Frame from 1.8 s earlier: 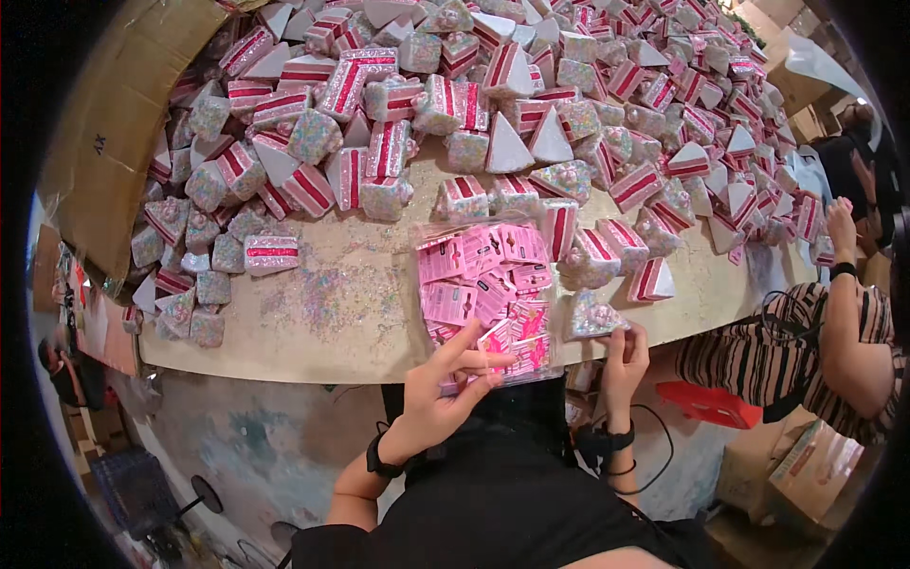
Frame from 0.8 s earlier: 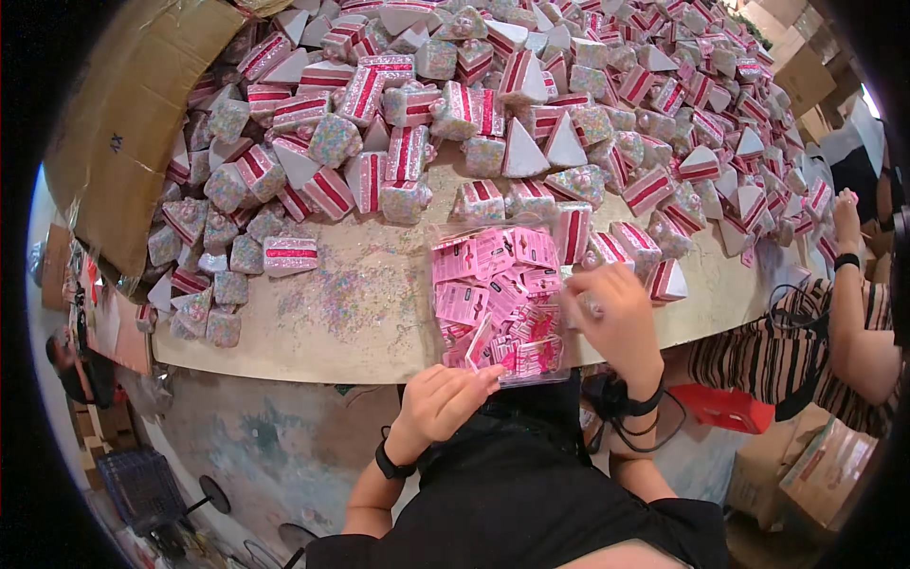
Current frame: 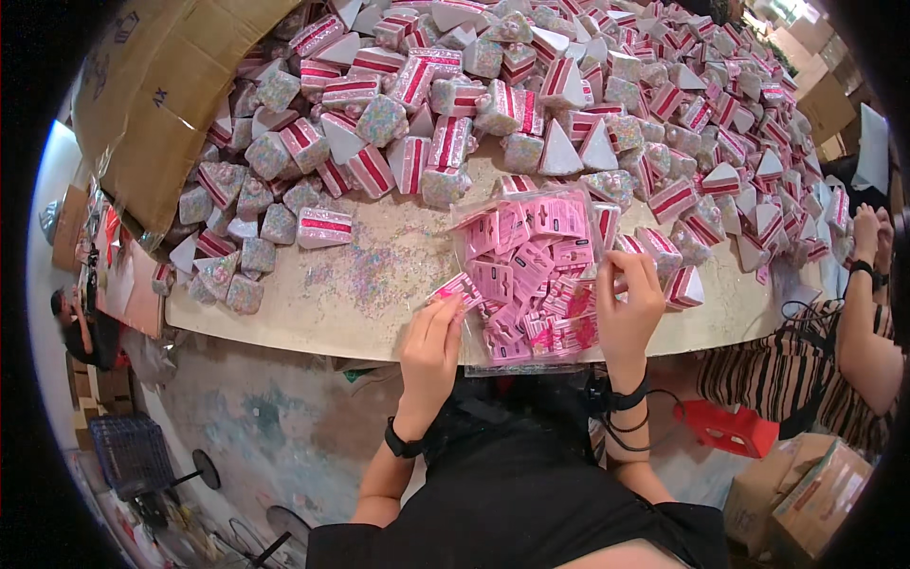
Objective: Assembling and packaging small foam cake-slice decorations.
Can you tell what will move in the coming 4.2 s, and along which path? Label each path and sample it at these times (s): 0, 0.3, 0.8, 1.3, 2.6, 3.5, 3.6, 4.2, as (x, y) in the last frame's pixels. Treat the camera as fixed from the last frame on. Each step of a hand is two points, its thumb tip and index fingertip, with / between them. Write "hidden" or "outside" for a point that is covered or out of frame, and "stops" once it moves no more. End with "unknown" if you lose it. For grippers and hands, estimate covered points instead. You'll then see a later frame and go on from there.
clear bag of pink tags: (530, 279) (526, 269) (481, 281) (386, 309) (390, 299) stops
pink paper hang tag: (456, 294) (449, 282) (349, 284) (303, 299) (507, 309) (523, 313) stops
left hand: (456, 320)/(455, 297) (445, 309)/(449, 292) (345, 315)/(346, 302) (293, 318)/(294, 305) (500, 326)/(499, 293) (515, 334)/(515, 297) (515, 334)/(515, 298) (518, 337)/(519, 306)
right hand: (606, 265)/(609, 258) (608, 242)/(611, 242) (565, 241)/(568, 234) (434, 274)/(442, 259) (564, 303)/(561, 290) (553, 318)/(555, 301) (550, 321)/(551, 307) (560, 326)/(558, 314)

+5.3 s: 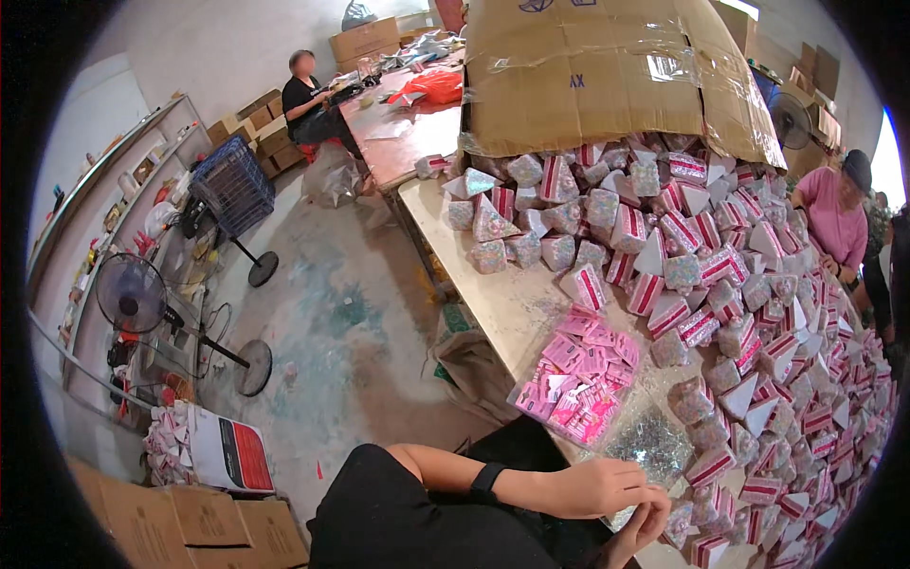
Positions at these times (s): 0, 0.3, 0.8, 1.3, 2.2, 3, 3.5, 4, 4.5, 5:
glittery foam cake slice: (678, 521) (678, 521) (678, 521) (678, 521) (678, 521) (677, 529) (679, 526) (672, 519) (668, 507) (642, 501)
pink paper hang tag: hidden hidden hidden hidden hidden (651, 561) (676, 556) (679, 544) hidden hidden
left hand: (629, 504)/(651, 493) (622, 506)/(647, 494) (612, 505)/(620, 497) (647, 503)/(638, 501) outside/(619, 557) (645, 533)/(688, 509) (639, 543)/(686, 524) (632, 542)/(678, 522) (635, 532)/(674, 517) (606, 521)/(638, 515)
right hand: (641, 500)/(640, 493) (635, 503)/(629, 498) (621, 512)/(616, 507) (647, 508)/(655, 499) (681, 550)/(686, 546) (657, 561)/(661, 559) (667, 559)/(675, 555) (662, 543)/(670, 539) (651, 538)/(666, 530) (606, 536)/(627, 527)

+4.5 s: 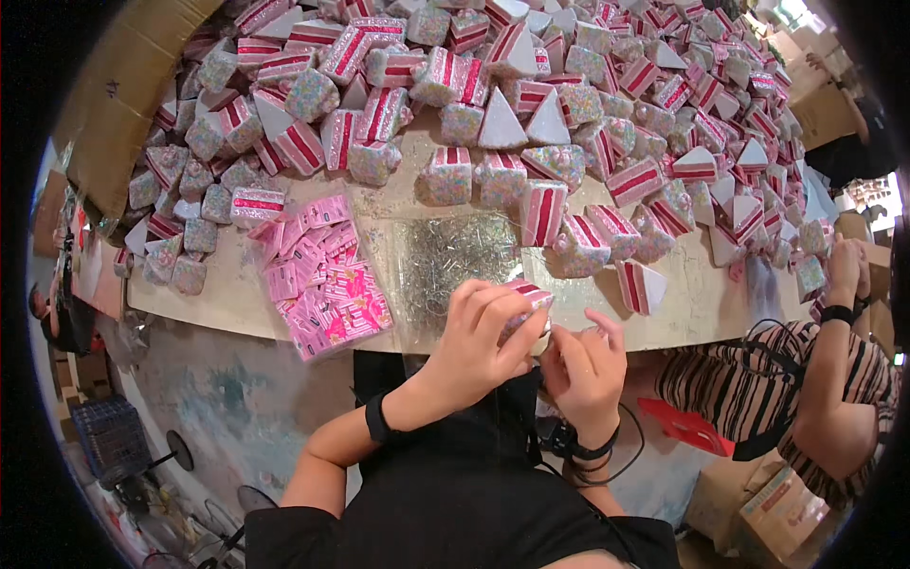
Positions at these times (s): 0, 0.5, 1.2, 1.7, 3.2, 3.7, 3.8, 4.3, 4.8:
glittery foam cake slice: (526, 309) (486, 330) (598, 255) hidden hidden hidden hidden hidden hidden
glittery foam cake slice: (641, 287) (641, 287) (637, 284) (634, 281) (469, 348) (458, 352) stops
thin silver hanging loop: hidden hidden hidden hidden hidden hidden (509, 288) (513, 303) (501, 314)
left hand: (528, 352)/(544, 314) (484, 374)/(498, 349) (452, 352)/(456, 317) (431, 345)/(443, 329) (456, 373)/(464, 319) (454, 357)/(450, 307) (419, 326)/(410, 284) (363, 322)/(350, 294) (353, 296)/(345, 287)
right hand: (552, 344)/(555, 328) (502, 386)/(509, 361) (636, 284)/(632, 287) (627, 282)/(640, 258) (510, 303)/(512, 295) (516, 307)/(513, 300) (513, 312)/(513, 304) (530, 305)/(531, 297) (522, 312)/(524, 308)

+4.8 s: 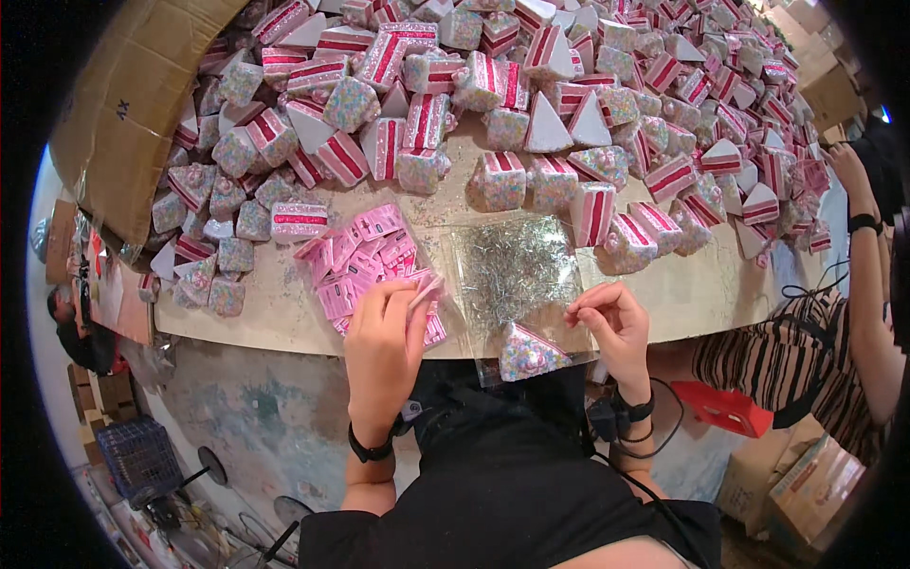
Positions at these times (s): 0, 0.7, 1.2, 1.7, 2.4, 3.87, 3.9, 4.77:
pink paper hang tag: (425, 292) (480, 327) (487, 353) (485, 357) (491, 358) hidden hidden hidden
thin silver hanging loop: (563, 313) (528, 307) (525, 301) (522, 328) (532, 354) hidden hidden hidden
left hand: (418, 307)/(410, 299) (463, 330)/(452, 345) (460, 345)/(459, 356) (454, 338)/(455, 355) (462, 335)/(458, 361) (545, 372)/(553, 347) (543, 370)/(550, 346) (534, 363)/(524, 356)
right hand: (583, 310)/(584, 306) (544, 312)/(554, 307) (544, 305)/(551, 301) (548, 322)/(555, 319) (553, 339)/(562, 332) (569, 340)/(581, 319) (566, 341)/(578, 323) (554, 342)/(563, 346)

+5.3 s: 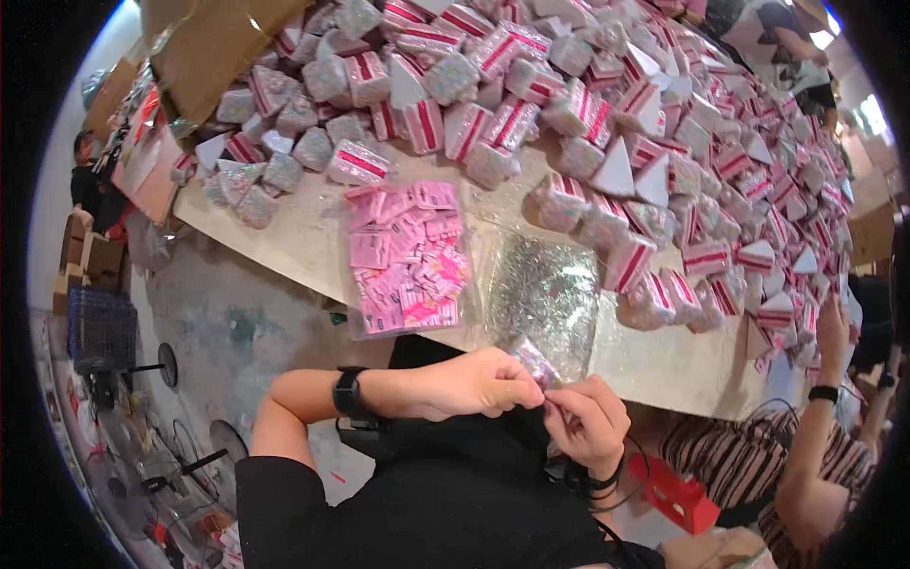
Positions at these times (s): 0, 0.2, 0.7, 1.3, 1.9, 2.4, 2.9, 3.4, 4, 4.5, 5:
left hand: (539, 400)/(533, 409) (540, 404)/(539, 395) (508, 396)/(532, 338) (513, 399)/(533, 340) (521, 404)/(542, 351) (525, 403)/(546, 351) (530, 401)/(550, 348) stops
right hand: (545, 399)/(552, 392) (550, 396)/(559, 394) (554, 387)/(563, 383) (553, 384)/(560, 375) (562, 393)/(570, 381) (566, 394)/(573, 380) (572, 386)/(577, 373) (574, 381)/(579, 372) (576, 382)/(574, 368) (574, 385)/(579, 373) (567, 385)/(573, 377)

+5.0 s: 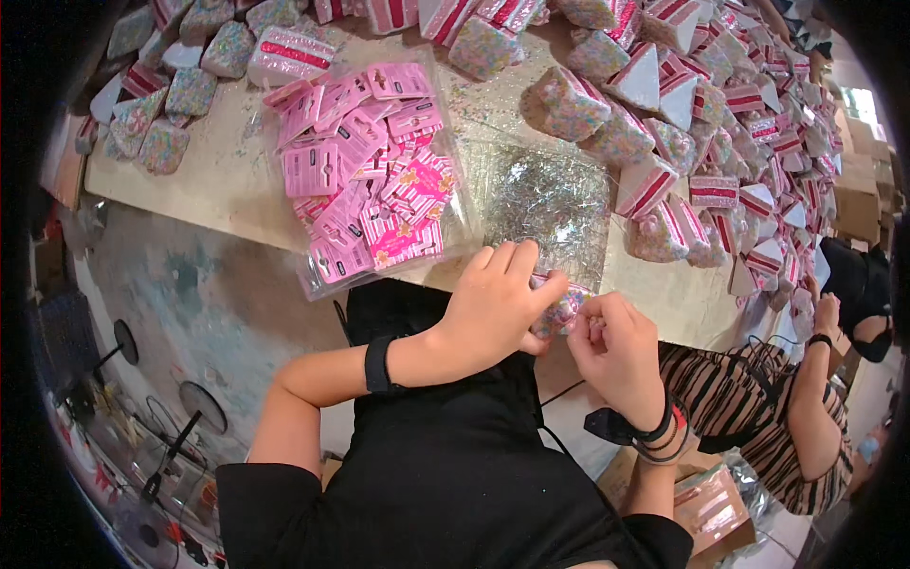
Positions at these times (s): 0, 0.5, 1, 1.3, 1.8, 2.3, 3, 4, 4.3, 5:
glittery foam cake slice: (559, 307) (570, 322) (568, 337) (569, 330) (553, 301) (527, 290) (542, 298) (483, 367) (493, 363) (561, 324)
pink paper hang tag: hidden (617, 351) (619, 369) (617, 361) (597, 328) (594, 365) hidden hidden (518, 416) (592, 393)
left hand: (536, 341)/(556, 280) (558, 353)/(569, 286) (560, 371)/(560, 308) (569, 381)/(562, 304) (566, 339)/(536, 304) (544, 317)/(525, 302) (543, 343)/(535, 299) (467, 409)/(485, 367) (486, 405)/(487, 345) (536, 353)/(550, 299)
right hand: (575, 327)/(585, 320) (610, 367)/(626, 362) (588, 381)/(601, 387) (588, 376)/(601, 380) (582, 368)/(591, 366) (561, 348)/(579, 342) (553, 349)/(578, 344) (519, 434)/(523, 411) (523, 412)/(535, 386) (615, 394)/(634, 370)

